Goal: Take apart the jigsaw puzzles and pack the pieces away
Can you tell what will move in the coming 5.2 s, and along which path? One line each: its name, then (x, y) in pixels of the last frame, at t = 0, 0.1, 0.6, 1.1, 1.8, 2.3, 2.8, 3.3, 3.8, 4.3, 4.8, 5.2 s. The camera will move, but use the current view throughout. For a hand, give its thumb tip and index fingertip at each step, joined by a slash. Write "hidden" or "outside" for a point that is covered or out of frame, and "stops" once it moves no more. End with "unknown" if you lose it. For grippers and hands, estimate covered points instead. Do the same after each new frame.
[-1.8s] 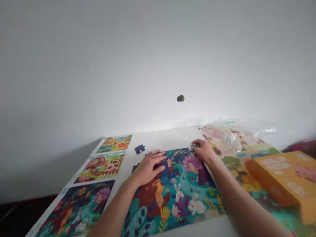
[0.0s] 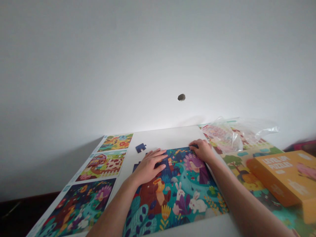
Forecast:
dark blue corner puzzle piece: (141, 147) (141, 147) (141, 147) (141, 147) (140, 152) (139, 150) (141, 154) (141, 154) (141, 154) (141, 154) (141, 154) hidden
left hand: (163, 165)/(169, 156) (163, 165)/(169, 156) (163, 165)/(169, 156) (151, 153)/(151, 147) (139, 154)/(141, 148) (142, 149)/(143, 143) (143, 151)/(147, 149) (143, 151)/(147, 148) (144, 152)/(148, 150) (144, 153)/(148, 150) (144, 154)/(147, 151) (147, 153)/(144, 147)
right hand: (191, 147)/(190, 146) (191, 147)/(190, 146) (193, 147)/(194, 142) stops

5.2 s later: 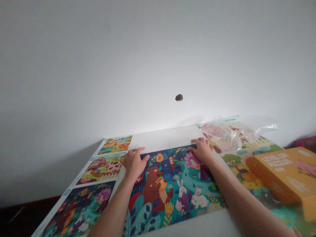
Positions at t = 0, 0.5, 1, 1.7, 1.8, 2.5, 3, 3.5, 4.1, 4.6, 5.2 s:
forest animal jigsaw puzzle: (172, 182) (172, 182) (172, 182) (172, 182) (172, 182) (172, 182) (172, 182) (172, 182) (172, 182) (172, 181) (172, 192)
left hand: (147, 155)/(144, 148) (141, 155)/(138, 150) (142, 153)/(140, 148) (141, 154)/(139, 154) (140, 154)/(138, 155) (165, 165)/(164, 150) (167, 163)/(164, 150) (159, 161)/(160, 153) (169, 171)/(161, 158) (169, 176)/(160, 160) unknown
right hand: (189, 148)/(192, 141) (189, 148)/(192, 141) (191, 147)/(192, 142) (190, 146)/(192, 145) (191, 146)/(192, 145) (172, 157)/(171, 146) (174, 156)/(175, 146) (178, 173)/(183, 155) (173, 171)/(177, 157) (172, 177)/(176, 160) (187, 195)/(187, 168)

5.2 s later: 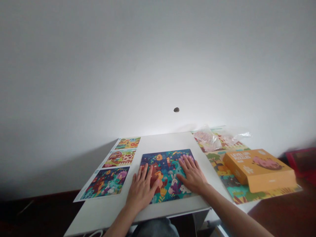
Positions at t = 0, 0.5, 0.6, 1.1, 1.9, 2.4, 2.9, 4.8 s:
forest animal jigsaw puzzle: (168, 173) (166, 167) stops

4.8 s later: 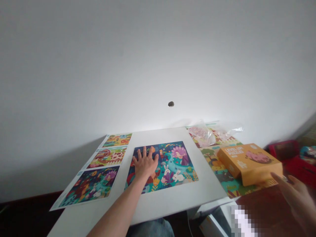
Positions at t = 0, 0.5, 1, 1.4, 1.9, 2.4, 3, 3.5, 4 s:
orange cardboard puzzle box: (248, 162) (246, 160) (245, 158) (244, 157) (250, 152) (163, 133) (156, 133) (157, 135) (157, 137)

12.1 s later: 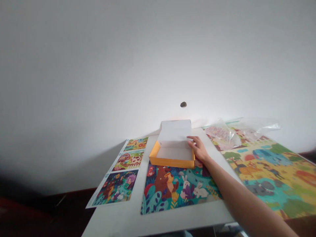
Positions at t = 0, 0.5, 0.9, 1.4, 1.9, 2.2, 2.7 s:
forest animal jigsaw puzzle: (178, 180) (178, 180) (178, 180) (178, 180) (178, 180) (180, 186) (181, 190)
orange cardboard puzzle box: (173, 152) (170, 150) (172, 144) (168, 141) stops
right hand: (189, 141)/(187, 137) (187, 142)/(186, 134) (188, 141)/(186, 134) (186, 142)/(186, 135) (180, 158)/(185, 145) (184, 165)/(186, 149) (169, 162)/(169, 158)

